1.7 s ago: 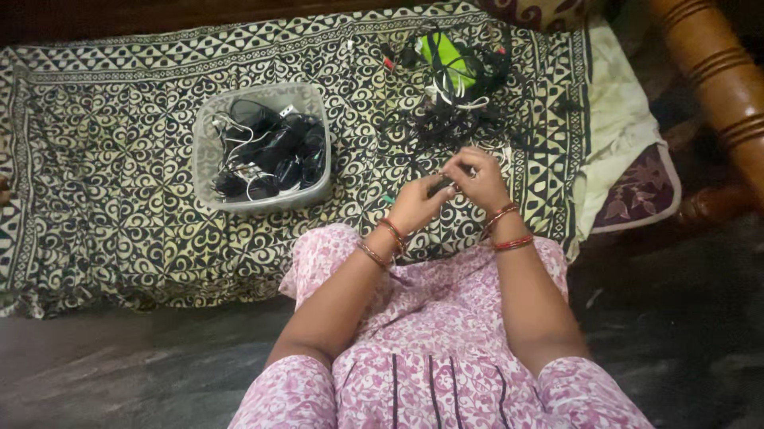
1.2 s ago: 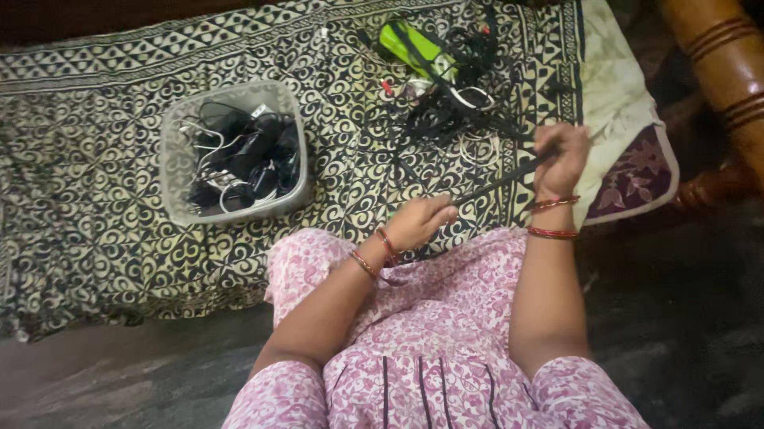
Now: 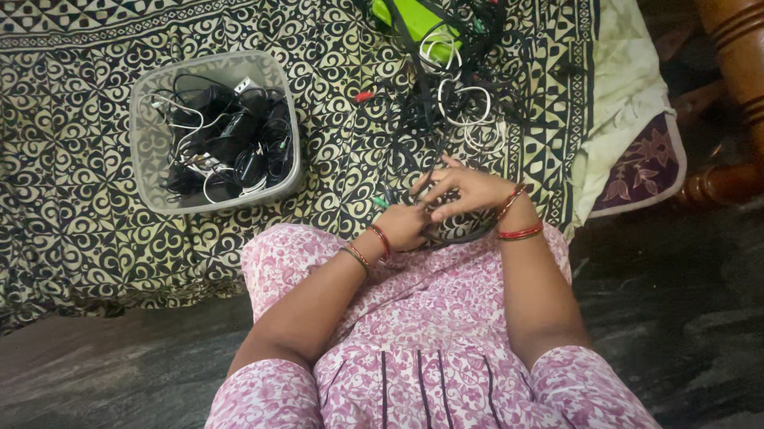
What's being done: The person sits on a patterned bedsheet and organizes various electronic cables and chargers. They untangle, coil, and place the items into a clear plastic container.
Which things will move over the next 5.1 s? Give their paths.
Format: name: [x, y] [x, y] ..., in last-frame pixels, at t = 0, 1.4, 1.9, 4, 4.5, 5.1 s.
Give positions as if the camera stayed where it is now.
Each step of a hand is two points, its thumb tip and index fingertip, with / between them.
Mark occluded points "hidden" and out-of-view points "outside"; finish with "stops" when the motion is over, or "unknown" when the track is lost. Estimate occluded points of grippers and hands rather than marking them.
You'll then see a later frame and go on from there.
white charger with cable: [454, 77] [454, 77] [454, 77] hidden hidden [389, 218]
flat black cable with red and green plugs: [423, 197] [372, 160] [399, 192] stops
left hand: [426, 236]/[429, 226] [353, 122]/[367, 125] [368, 125]/[332, 93] [411, 177]/[390, 135] [457, 265]/[473, 221] [385, 145]/[405, 165]
right hand: [434, 223]/[420, 208] [543, 98]/[530, 99] [488, 107]/[486, 104] unknown

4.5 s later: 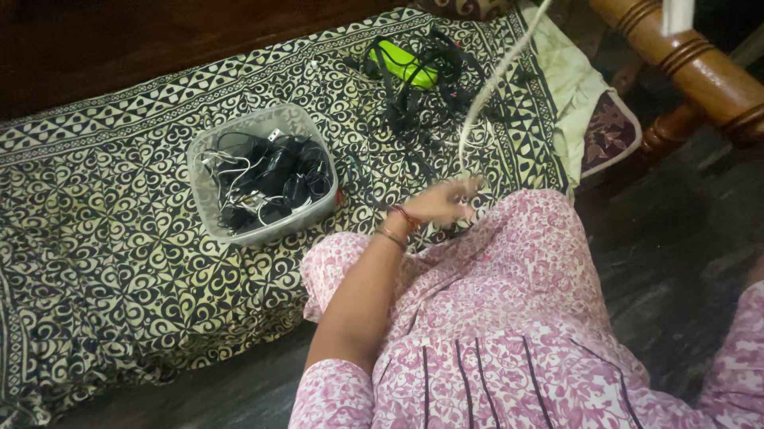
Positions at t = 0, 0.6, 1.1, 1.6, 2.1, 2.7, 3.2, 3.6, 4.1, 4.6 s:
white charger with cable: hidden [409, 187] [412, 207] [420, 199] [411, 196] [399, 190] [398, 200] [399, 201] [402, 202] [412, 204]
left hand: [474, 220]/[477, 185] [390, 152]/[410, 164] [420, 174]/[431, 190] [434, 220]/[420, 199] [421, 227]/[414, 210] [413, 225]/[406, 205] [418, 237]/[402, 210] [419, 237]/[403, 214] [418, 234]/[406, 218] [423, 224]/[417, 207]

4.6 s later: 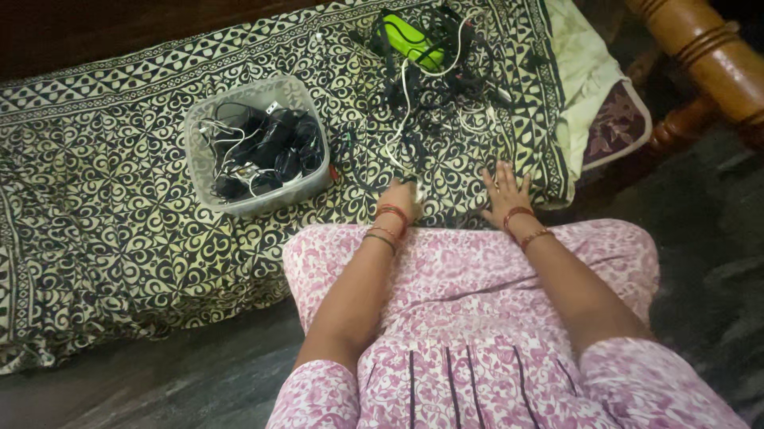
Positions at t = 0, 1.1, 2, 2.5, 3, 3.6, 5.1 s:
white charger with cable: [408, 182] [419, 177] [427, 150] [423, 128] [392, 105] [432, 130] [432, 129]
left hand: [419, 204]/[414, 185] [408, 182]/[406, 169] [410, 130]/[427, 149] [402, 102]/[420, 127] [376, 96]/[386, 111] [423, 116]/[426, 136] [426, 118]/[421, 133]
right hand: [482, 214]/[485, 169] [431, 191]/[431, 175] [430, 149]/[427, 136] [431, 106]/[413, 115] [406, 156]/[408, 150] [436, 120]/[440, 109] [434, 125]/[444, 113]

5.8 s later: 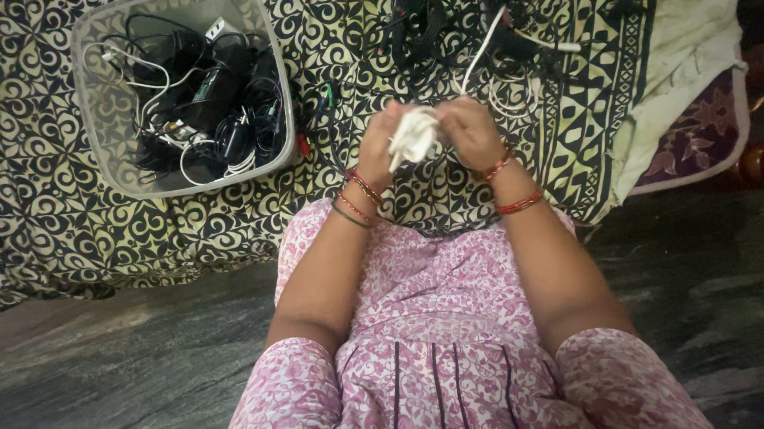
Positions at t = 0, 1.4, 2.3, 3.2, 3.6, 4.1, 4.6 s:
white charger with cable: [414, 136] [438, 141] [420, 107] [443, 160] [422, 125] [421, 100] [445, 95]
left hand: [395, 109]/[423, 115] [414, 111]/[436, 126] [409, 85]/[406, 105] [443, 126]/[447, 154] [399, 98]/[432, 110] [396, 93]/[416, 107] [421, 92]/[434, 111]
right hand: [435, 119]/[430, 122] [458, 112]/[458, 108] [427, 159]/[431, 150] [457, 135]/[462, 130] [447, 104]/[431, 90] [415, 125]/[425, 77] [447, 100]/[448, 63]

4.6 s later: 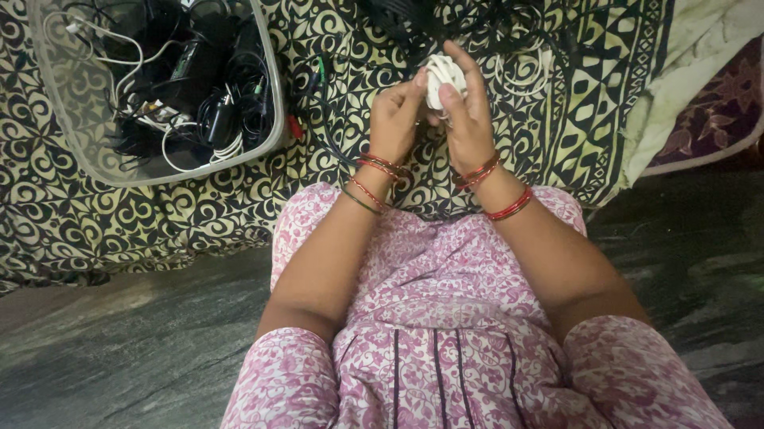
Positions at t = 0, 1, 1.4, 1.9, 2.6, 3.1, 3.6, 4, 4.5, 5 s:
white charger with cable: [444, 81] [387, 84] [117, 98] [168, 132] [143, 166] stops
flat black cable with red and green plugs: [327, 123] [327, 123] [327, 123] [327, 123] [327, 123] [327, 123] [327, 123] [455, 89] [416, 104] [402, 122]
tangled bunch of black cables: [460, 21] [460, 21] [460, 21] [460, 21] [460, 21] [455, 28] [522, 20] [647, 5] stops
left hand: [420, 78]/[435, 98] [412, 74]/[393, 38] [193, 96]/[120, 64] [206, 112]/[154, 94] [435, 134]/[410, 93] [422, 142]/[429, 106] [447, 145]/[422, 96] [437, 116]/[413, 80] [390, 98]/[394, 96] [408, 121]/[432, 106]
right hand: [447, 86]/[449, 46] [407, 133]/[439, 56] [396, 138]/[418, 64] [408, 116]/[416, 70] [442, 79]/[479, 15] [430, 93]/[448, 52] unknown

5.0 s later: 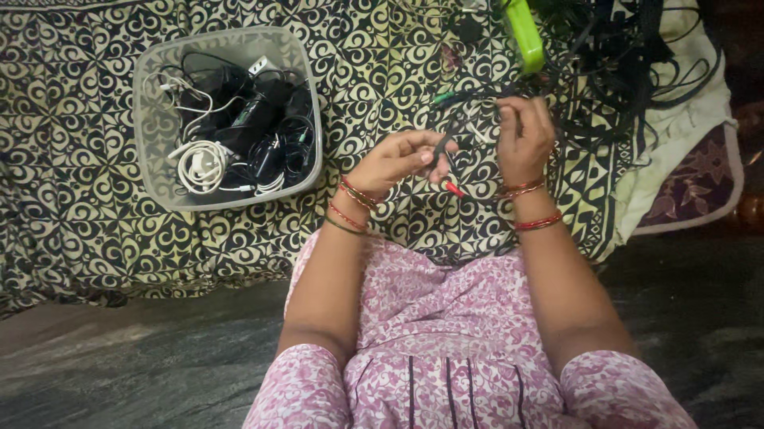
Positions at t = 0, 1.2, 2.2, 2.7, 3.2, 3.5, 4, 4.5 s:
flat black cable with red and green plugs: [446, 141] [452, 141] [474, 167] [419, 117] [460, 152] [432, 135] [435, 127] [461, 159]
left hand: [431, 155]/[451, 146] [443, 154]/[449, 129] [455, 190]/[470, 165] [412, 131]/[399, 90] [455, 172]/[448, 170] [410, 137]/[436, 128] [419, 151]/[421, 121] [451, 185]/[468, 164]
right hand: [502, 108]/[497, 107] [448, 154]/[443, 141] [476, 131]/[474, 123] [442, 158]/[446, 150] [470, 134]/[471, 129] [463, 131]/[456, 137] [448, 156]/[449, 149] [468, 136]/[466, 140]

